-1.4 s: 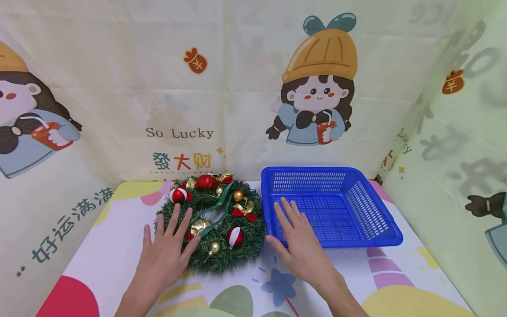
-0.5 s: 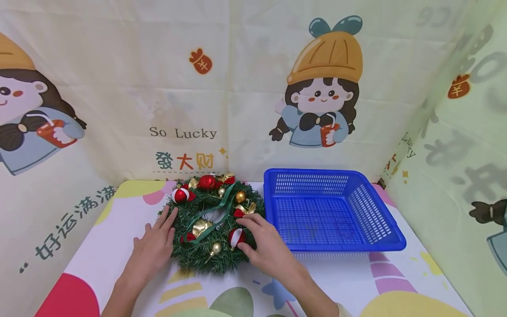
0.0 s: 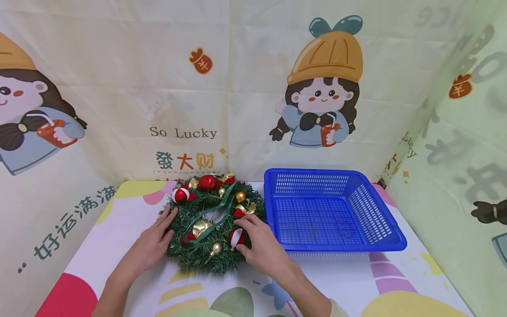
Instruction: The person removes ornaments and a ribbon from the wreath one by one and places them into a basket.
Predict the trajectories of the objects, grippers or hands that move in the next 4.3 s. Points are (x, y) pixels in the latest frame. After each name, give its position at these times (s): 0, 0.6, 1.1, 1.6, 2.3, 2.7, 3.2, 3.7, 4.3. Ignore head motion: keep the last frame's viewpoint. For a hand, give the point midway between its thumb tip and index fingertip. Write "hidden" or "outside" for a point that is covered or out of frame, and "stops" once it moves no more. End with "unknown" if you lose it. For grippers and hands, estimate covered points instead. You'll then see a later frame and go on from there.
red and white ball ornament: (237, 238) (237, 238) (238, 235) (247, 227) (277, 212) (288, 213) (290, 219) (288, 227) (287, 233)
right hand: (233, 236) (232, 240) (234, 238) (244, 230) (275, 215) (287, 216) (288, 222) (285, 230) (286, 236)

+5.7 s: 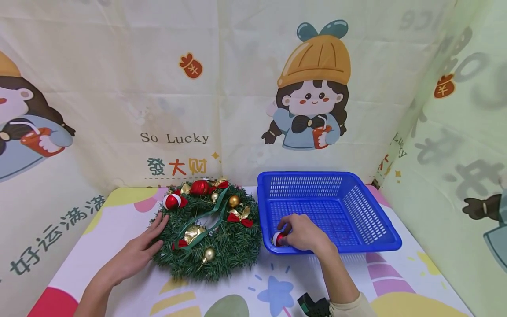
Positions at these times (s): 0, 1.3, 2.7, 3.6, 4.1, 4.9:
right hand: (278, 241) (280, 226) (258, 213) (219, 244) (208, 255) (203, 259)

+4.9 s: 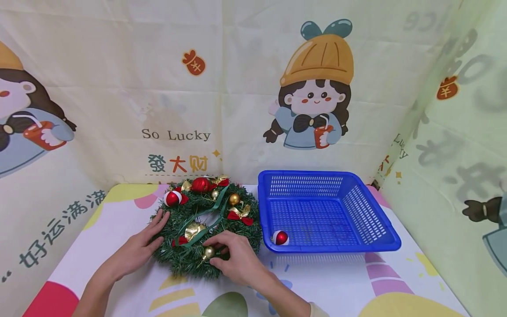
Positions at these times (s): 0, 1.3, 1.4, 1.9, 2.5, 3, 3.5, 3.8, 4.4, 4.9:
small pale gold ball ornament: (209, 253) (210, 251) (211, 250) (214, 246) (219, 241) (225, 234) (235, 225) (241, 222) (256, 219) (271, 222)
right hand: (204, 256) (206, 254) (207, 254) (211, 250) (216, 245) (223, 238) (233, 229) (240, 224) (255, 222) (270, 224)

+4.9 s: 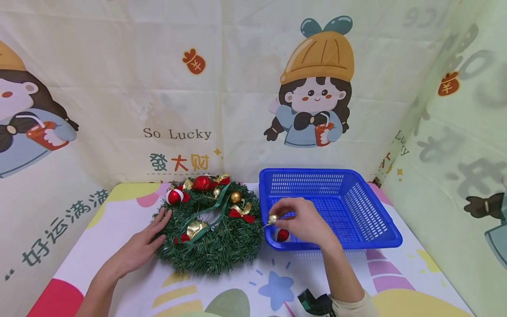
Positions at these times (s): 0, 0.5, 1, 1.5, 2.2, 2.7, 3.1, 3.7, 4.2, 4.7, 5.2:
small pale gold ball ornament: (273, 219) (286, 225) (295, 233) (296, 236) (294, 238) stops
right hand: (271, 222) (285, 229) (294, 236) (296, 239) (295, 241) (292, 242) (293, 242) (293, 241) (294, 236) (291, 221) (281, 206)

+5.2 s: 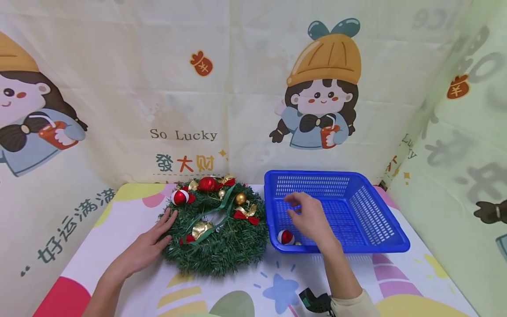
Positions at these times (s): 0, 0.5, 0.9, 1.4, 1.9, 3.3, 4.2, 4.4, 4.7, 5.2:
deep gold ball ornament: (240, 199) (240, 199) (240, 199) (240, 199) (241, 198) (242, 196) (244, 194) (248, 193) (254, 194) (263, 197)
right hand: (286, 208) (262, 199) (247, 198) (240, 196) (238, 198) (240, 197) (242, 195) (246, 195) (252, 195) (262, 199)

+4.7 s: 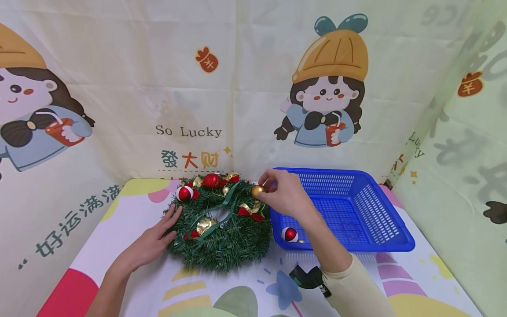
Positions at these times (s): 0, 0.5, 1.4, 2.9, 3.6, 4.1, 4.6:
deep gold ball ornament: (257, 191) (267, 194) (285, 204) (300, 226) (301, 230) stops
right hand: (256, 192) (266, 196) (285, 205) (301, 228) (302, 231) (302, 230) (302, 220)

